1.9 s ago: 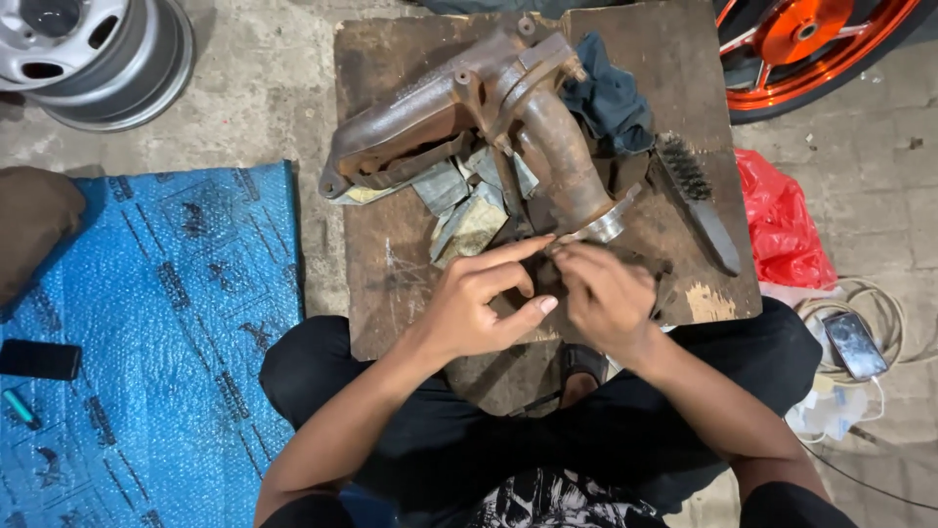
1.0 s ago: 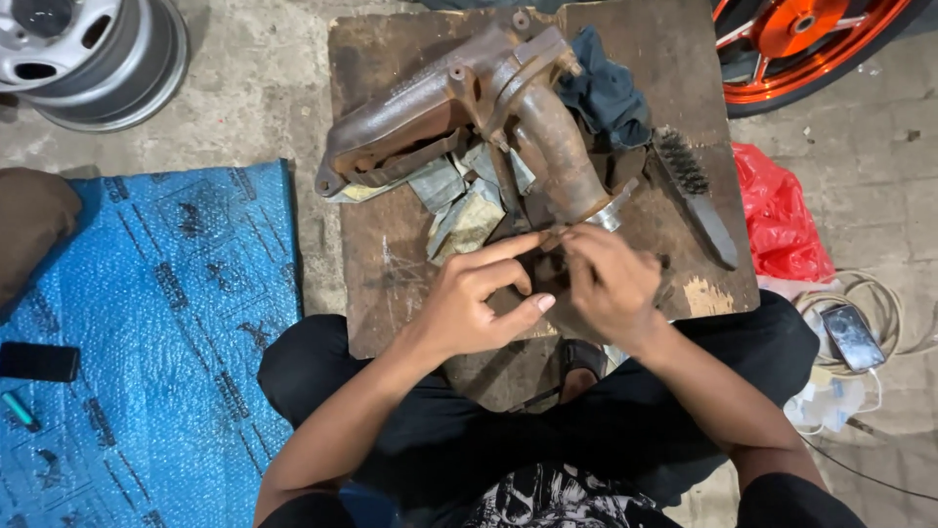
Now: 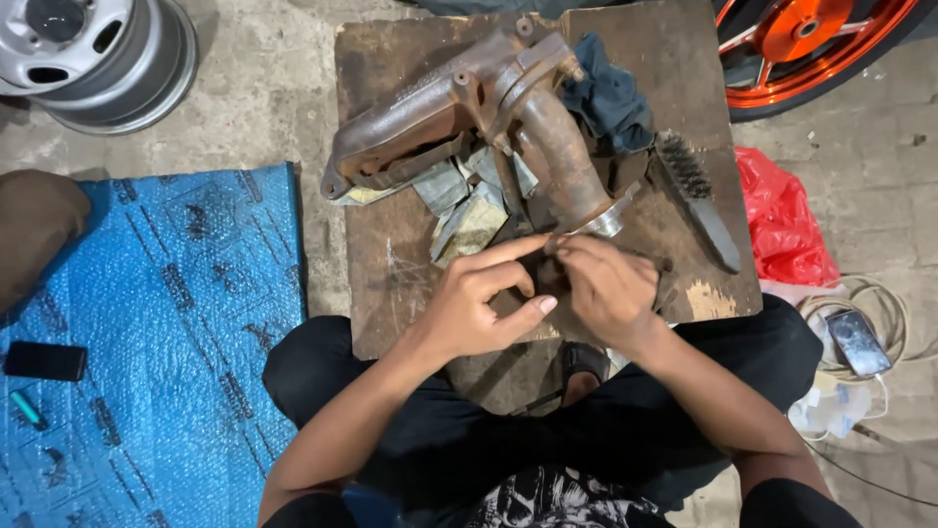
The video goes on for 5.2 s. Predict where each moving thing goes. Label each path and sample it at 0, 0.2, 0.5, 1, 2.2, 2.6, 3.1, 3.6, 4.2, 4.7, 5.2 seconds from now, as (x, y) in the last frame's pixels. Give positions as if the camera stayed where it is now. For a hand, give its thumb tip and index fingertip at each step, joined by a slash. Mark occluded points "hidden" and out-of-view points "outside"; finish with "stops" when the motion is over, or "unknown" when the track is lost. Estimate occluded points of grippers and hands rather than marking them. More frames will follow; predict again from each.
small piece of sandpaper: (557, 243) (547, 252) (572, 237) (553, 284) (573, 265) (562, 241) (559, 230) (560, 223) (562, 239) stops
left hand: (552, 292)/(531, 297) (549, 293)/(528, 297) (549, 291)/(530, 296) (540, 277)/(532, 278) (528, 297)/(537, 303) (530, 281)/(542, 281) (530, 286)/(543, 288) (532, 284)/(542, 286) stops
right hand: (564, 250)/(557, 256) (560, 264)/(548, 268) (585, 236)/(587, 238) (561, 289)/(560, 274) (590, 281)/(592, 281) (561, 256)/(558, 266) (566, 255)/(554, 258) (552, 260)/(553, 256) (563, 250)/(556, 262) (564, 243)/(559, 249) (565, 242)/(559, 250)

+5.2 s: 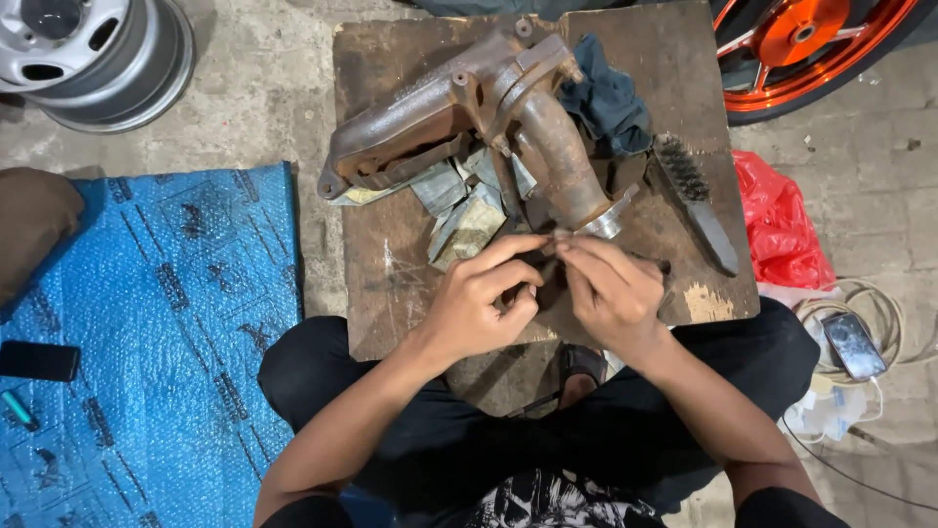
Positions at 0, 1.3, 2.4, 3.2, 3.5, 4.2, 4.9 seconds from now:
small piece of sandpaper: (561, 236) (553, 247) (560, 239) (556, 267) (556, 275) (556, 240) (562, 239)
left hand: (528, 280)/(541, 285) (528, 281)/(538, 287) (526, 282)/(538, 286) (527, 292)/(534, 289) (529, 299)/(536, 299) (528, 280)/(543, 278) (521, 287)/(539, 294)
right hand: (564, 244)/(557, 252) (566, 249)/(563, 261) (578, 242)/(571, 253) (570, 275)/(564, 279) (569, 281)/(566, 289) (579, 257)/(573, 264) (573, 256)/(567, 263)

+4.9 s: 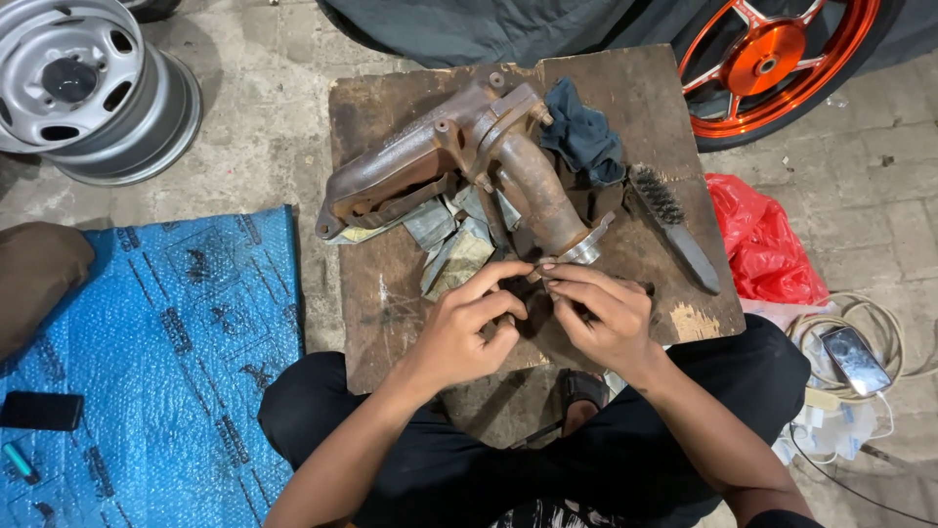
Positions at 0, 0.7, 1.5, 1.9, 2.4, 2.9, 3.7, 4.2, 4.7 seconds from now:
small piece of sandpaper: (544, 268) (542, 260) (532, 277) (549, 264) (540, 271) (537, 279) stops
right hand: (554, 284)/(550, 291) (541, 286)/(539, 291) (538, 290)/(527, 287) (557, 275)/(549, 276) (552, 280)/(542, 277) (547, 286)/(538, 282) (533, 292)/(529, 297) (538, 283)/(529, 288) (536, 281)/(532, 287)

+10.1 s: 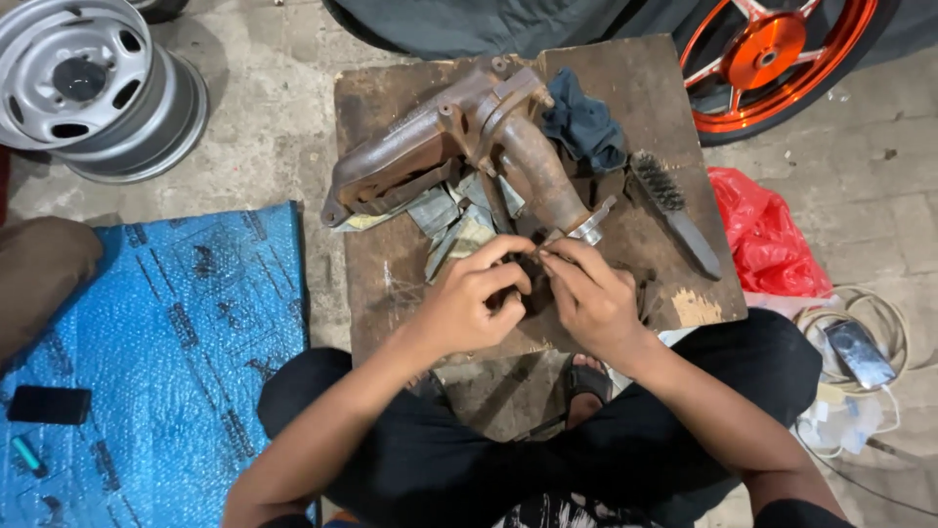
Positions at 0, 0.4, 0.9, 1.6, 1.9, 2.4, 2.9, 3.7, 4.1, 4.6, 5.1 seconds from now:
small piece of sandpaper: (545, 245) (547, 252) (545, 252) (550, 251) (543, 259) (545, 256) (544, 254) (543, 256) (538, 263) (538, 257) (544, 255)
left hand: (520, 295)/(525, 298) (519, 286)/(523, 294) (538, 288)/(546, 224) (542, 267)/(544, 234) (537, 271)/(540, 237) (530, 267)/(534, 236) (533, 265)/(536, 238) (506, 269)/(519, 227) (518, 272)/(525, 228) (532, 263)/(538, 242) (529, 267)/(534, 252)

